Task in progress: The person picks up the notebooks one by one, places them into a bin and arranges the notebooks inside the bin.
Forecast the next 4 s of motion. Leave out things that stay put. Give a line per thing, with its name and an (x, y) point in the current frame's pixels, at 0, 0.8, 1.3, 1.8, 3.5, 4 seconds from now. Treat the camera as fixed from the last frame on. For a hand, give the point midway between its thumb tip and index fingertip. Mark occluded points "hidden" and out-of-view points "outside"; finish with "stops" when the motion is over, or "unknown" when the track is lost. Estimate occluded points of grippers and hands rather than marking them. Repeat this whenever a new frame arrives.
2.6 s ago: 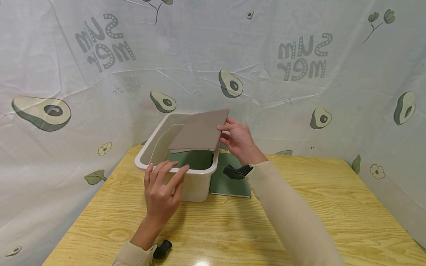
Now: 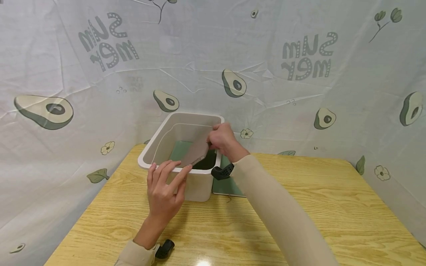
right hand: (203, 136) (193, 126) (191, 127) (201, 130) (243, 145) (238, 161)

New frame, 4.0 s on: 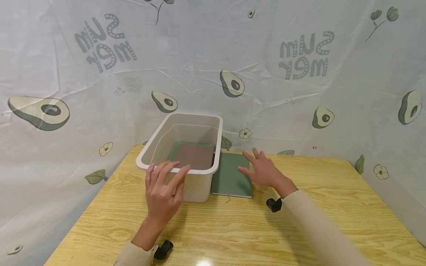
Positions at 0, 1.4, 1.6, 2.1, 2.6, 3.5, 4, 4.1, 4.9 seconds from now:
green notebook with ribbon bookmark: (232, 174) (232, 174) (232, 174) (232, 174) (231, 172) (231, 166) (230, 167) (230, 167) (234, 164)
right hand: (237, 160) (232, 177) (233, 173) (239, 166) (244, 163) (247, 165) (243, 167) (243, 167) (245, 163)

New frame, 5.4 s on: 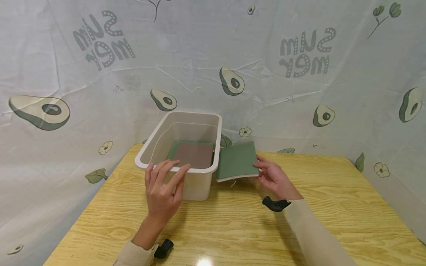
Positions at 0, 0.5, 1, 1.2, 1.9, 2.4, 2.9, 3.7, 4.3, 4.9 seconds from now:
green notebook with ribbon bookmark: (237, 161) (242, 150) (244, 139) (244, 137) (246, 127) (244, 124) (243, 124) (228, 125) (215, 129) (200, 132)
right hand: (250, 158) (256, 147) (258, 137) (258, 134) (259, 125) (258, 122) (257, 121) (242, 123) (228, 125) (212, 126)

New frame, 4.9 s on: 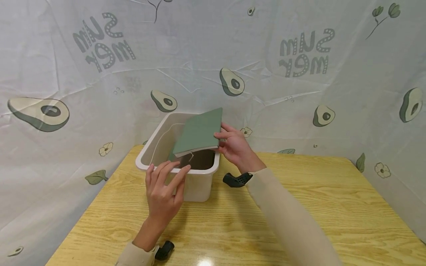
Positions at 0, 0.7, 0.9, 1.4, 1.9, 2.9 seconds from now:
green notebook with ribbon bookmark: (200, 133) (190, 133) (188, 133) (187, 135) (191, 147) (190, 153)
right hand: (212, 126) (200, 125) (198, 125) (196, 127) (195, 138) unknown

